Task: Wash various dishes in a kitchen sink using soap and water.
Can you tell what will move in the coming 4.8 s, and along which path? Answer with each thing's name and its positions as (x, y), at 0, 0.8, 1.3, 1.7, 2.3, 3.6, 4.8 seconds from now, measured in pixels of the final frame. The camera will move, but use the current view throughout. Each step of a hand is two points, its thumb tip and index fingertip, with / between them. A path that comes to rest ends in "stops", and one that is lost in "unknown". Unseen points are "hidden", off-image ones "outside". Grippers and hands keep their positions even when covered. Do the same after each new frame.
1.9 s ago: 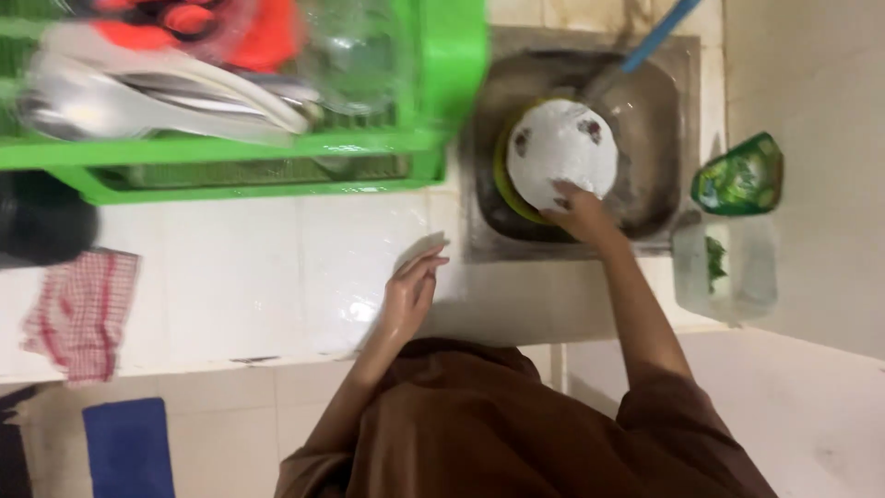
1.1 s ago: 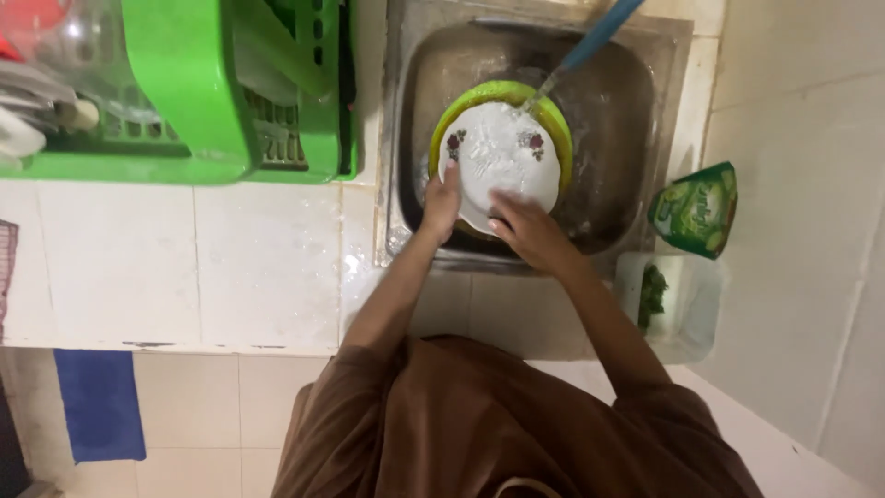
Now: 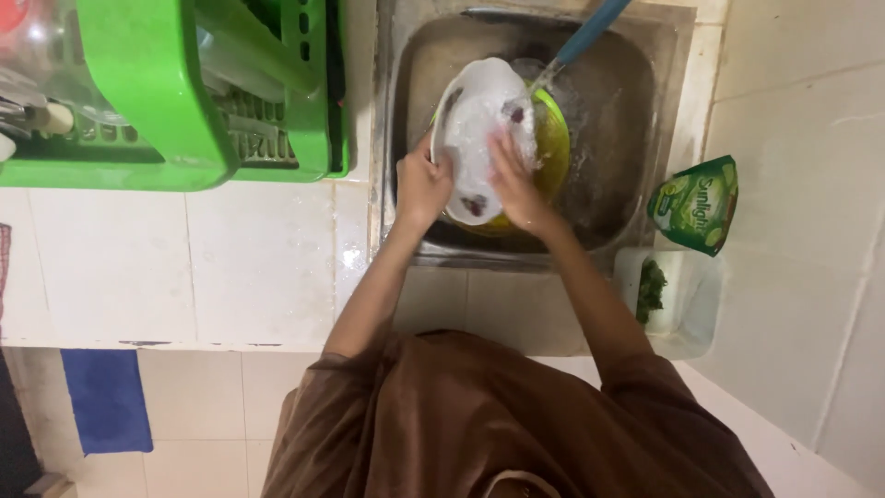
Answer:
white plate with flower pattern: (483, 140) (534, 102) (534, 96) (522, 122) (540, 101) (492, 130) (516, 123)
left hand: (447, 155)/(451, 130) (522, 122)/(515, 79) (568, 150)/(576, 106) (470, 74)/(479, 90) (468, 96)/(498, 106) (461, 129)/(457, 156) (462, 145)/(490, 131)
right hand: (484, 171)/(487, 130) (606, 137)/(576, 109) (604, 130)/(579, 111) (592, 83)/(567, 85) (524, 49)/(527, 21) (575, 96)/(535, 111) (462, 167)/(467, 110)

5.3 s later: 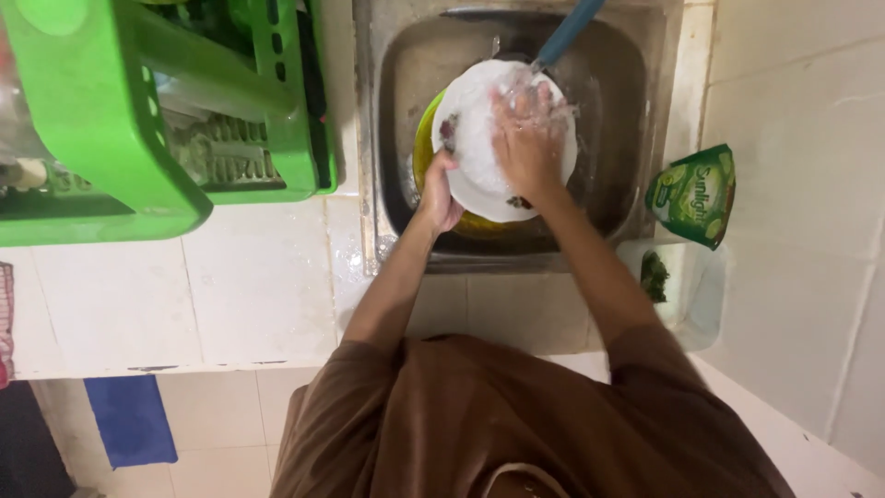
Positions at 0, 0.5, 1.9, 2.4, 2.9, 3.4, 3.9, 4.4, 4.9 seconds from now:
white plate with flower pattern: (503, 140) (488, 145) (487, 149) (476, 132) (516, 137) (513, 124) (526, 106) (498, 111) (476, 167)
left hand: (451, 160)/(475, 146) (446, 164)/(468, 153) (448, 172)/(464, 156) (451, 166)/(440, 144) (542, 178)/(522, 94) (503, 110)/(476, 66) (546, 139)/(545, 83) (439, 104)/(455, 107) (465, 209)/(461, 198)
right hand: (484, 146)/(488, 95) (471, 192)/(461, 162) (466, 166)/(457, 122) (482, 147)/(485, 105) (562, 142)/(543, 129) (586, 142)/(558, 115) (580, 149)/(575, 112) (567, 135)/(537, 108) (523, 118)/(495, 112)

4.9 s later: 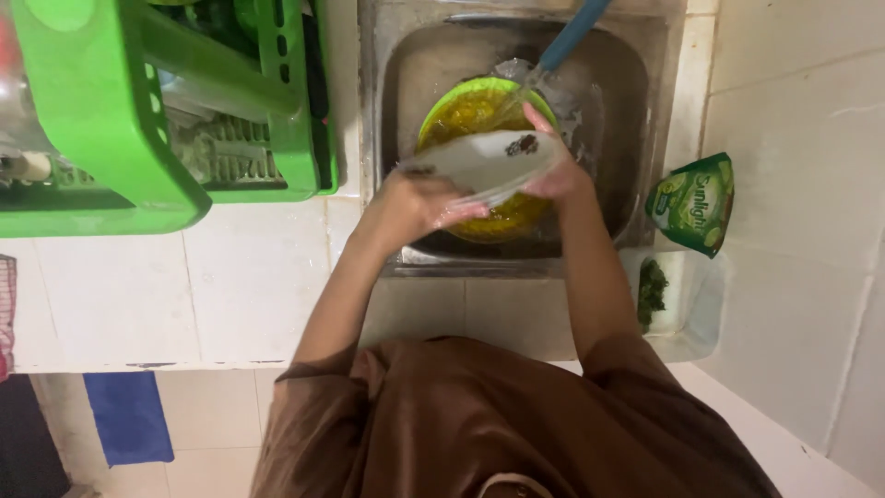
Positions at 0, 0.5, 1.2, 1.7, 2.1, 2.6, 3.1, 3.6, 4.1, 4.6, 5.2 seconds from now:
white plate with flower pattern: (480, 167) (490, 149) (511, 132) (512, 143) (513, 147) (507, 143) (504, 145) (484, 145) (492, 145) (520, 125) (544, 113)
left hand: (468, 209)/(464, 198) (544, 133)/(559, 88) (455, 120)/(475, 147) (451, 132)/(477, 161) (445, 130)/(476, 152) (444, 129)/(454, 147) (440, 137)/(464, 153) (426, 136)/(455, 162) (452, 186)/(459, 131) (538, 102)/(527, 50) (563, 92)/(546, 35)
right hand: (528, 119)/(501, 113) (546, 187)/(535, 170) (498, 148)/(520, 98) (491, 148)/(496, 109) (477, 154)/(477, 111) (485, 152)/(486, 113) (473, 150)/(475, 102) (486, 159)/(480, 119) (528, 134)/(489, 125) (591, 140)/(561, 117) (614, 140)/(579, 114)

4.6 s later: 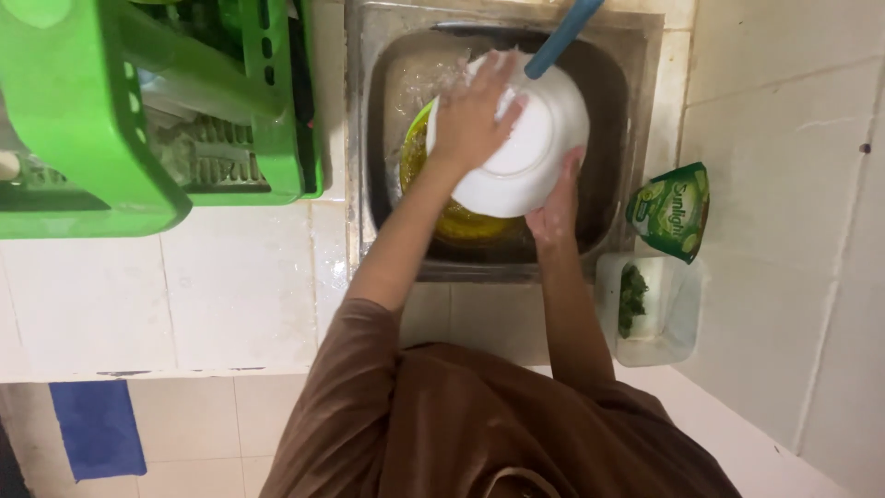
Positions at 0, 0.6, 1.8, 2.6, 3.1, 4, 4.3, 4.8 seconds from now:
white plate with flower pattern: (507, 134) (530, 123) (473, 123) (490, 150) (510, 145) (480, 142) (480, 144) (499, 156)
left hand: (525, 112)/(515, 61) (549, 103)/(532, 47) (419, 115)/(435, 128) (515, 195)/(520, 152) (455, 118)/(456, 125) (438, 160)/(449, 157) (434, 141)/(447, 146) (437, 146)/(459, 155)
right hand: (577, 150)/(547, 127) (598, 150)/(564, 124) (545, 128)/(525, 112) (551, 175)/(530, 160) (569, 169)/(567, 162) (468, 184)/(459, 143) (460, 173)/(455, 132) (450, 185)/(442, 147)

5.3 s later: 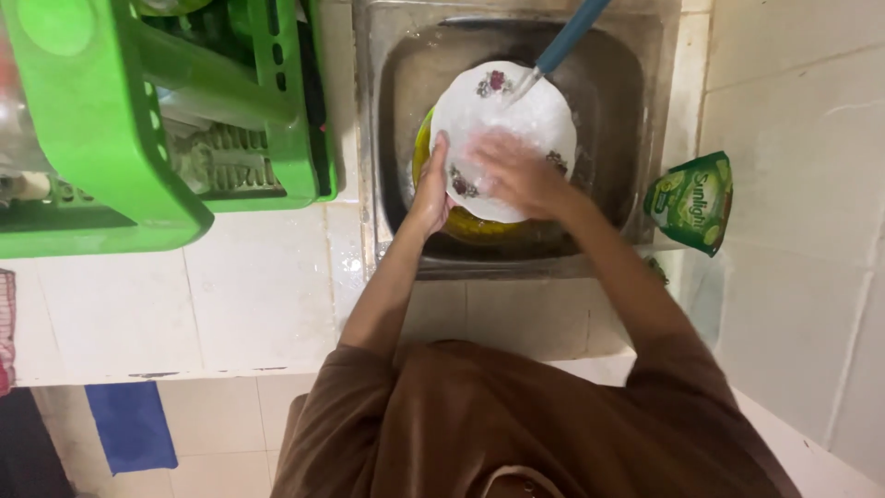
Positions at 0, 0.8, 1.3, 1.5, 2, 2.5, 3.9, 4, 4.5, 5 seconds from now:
white plate with flower pattern: (502, 140) (490, 137) (524, 133) (522, 117) (502, 111) (466, 106) (525, 130) (524, 137) (501, 127) (495, 133)
left hand: (442, 137)/(458, 139) (465, 183)/(469, 127) (535, 106)/(528, 58) (495, 132)/(466, 85) (550, 160)/(567, 119) (414, 95)/(426, 99) (452, 130)/(478, 139) (443, 123)/(475, 133) (400, 135)/(456, 132) (454, 146)/(461, 141)
right hand: (484, 166)/(477, 130) (509, 133)/(485, 122) (605, 143)/(571, 118) (600, 141)/(569, 113) (571, 139)/(552, 110) (545, 104)/(516, 89) (589, 158)/(571, 139) (591, 149)/(569, 126) (552, 180)/(536, 163) (524, 151)/(557, 117)

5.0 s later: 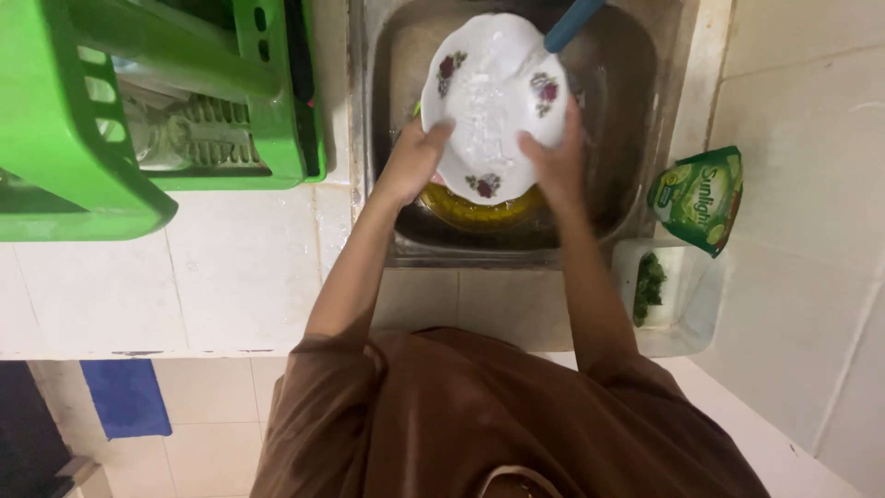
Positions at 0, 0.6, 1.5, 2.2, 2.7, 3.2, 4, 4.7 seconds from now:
white plate with flower pattern: (494, 109) (452, 143) hidden hidden hidden hidden hidden hidden
amber glass plate: (481, 205) (481, 205) (481, 205) (481, 205) (481, 205) (453, 138) (470, 135) (486, 114)
left hand: (449, 123)/(458, 117) (403, 172)/(395, 113) outside unknown
right hand: (525, 130)/(562, 94) (544, 125)/(535, 126) unknown

